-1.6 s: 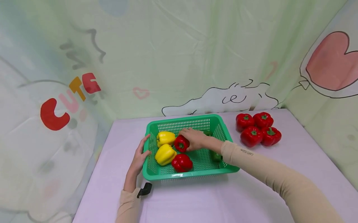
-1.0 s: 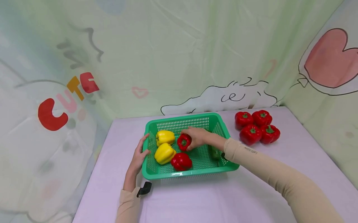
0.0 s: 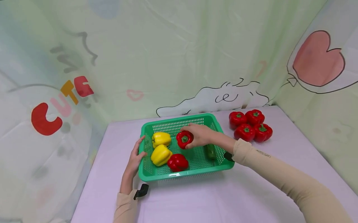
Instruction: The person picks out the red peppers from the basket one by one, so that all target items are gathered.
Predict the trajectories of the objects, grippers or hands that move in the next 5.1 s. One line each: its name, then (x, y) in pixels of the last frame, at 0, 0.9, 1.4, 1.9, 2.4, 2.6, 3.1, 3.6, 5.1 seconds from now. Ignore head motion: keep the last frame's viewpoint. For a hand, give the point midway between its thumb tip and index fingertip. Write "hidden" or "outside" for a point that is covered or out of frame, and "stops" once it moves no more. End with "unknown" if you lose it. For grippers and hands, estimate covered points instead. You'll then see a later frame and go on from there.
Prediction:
red bell pepper: (185, 139) (197, 139) (205, 140) (220, 133) (244, 135) (247, 139) (249, 147) (250, 151) (252, 151)
right hand: (191, 140) (204, 139) (212, 139) (228, 134) (251, 134) (255, 139) (257, 146) (258, 150) (243, 135)

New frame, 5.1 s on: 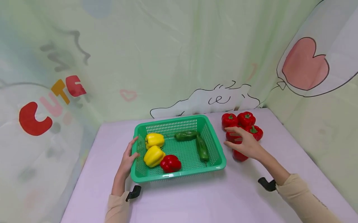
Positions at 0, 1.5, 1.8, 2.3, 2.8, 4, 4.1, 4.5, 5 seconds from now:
red bell pepper: (171, 164) (169, 163) (170, 163) (173, 160) (179, 155) (180, 154) (178, 156) (184, 156) (187, 160)
right hand: (234, 136) (178, 160) (176, 159) (179, 156) (185, 148) (186, 151) (184, 151) (189, 156) (187, 154)

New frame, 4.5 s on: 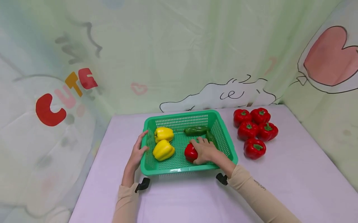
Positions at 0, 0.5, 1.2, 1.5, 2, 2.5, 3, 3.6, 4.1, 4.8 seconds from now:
red bell pepper: (192, 152) (196, 156) (196, 149) (197, 145) (206, 139) (212, 142) (213, 142) (224, 138) (248, 136) (280, 141)
right hand: (198, 152) (197, 150) (201, 145) (203, 142) (213, 137) (219, 139) (221, 140) (233, 136) (257, 133) (288, 139)

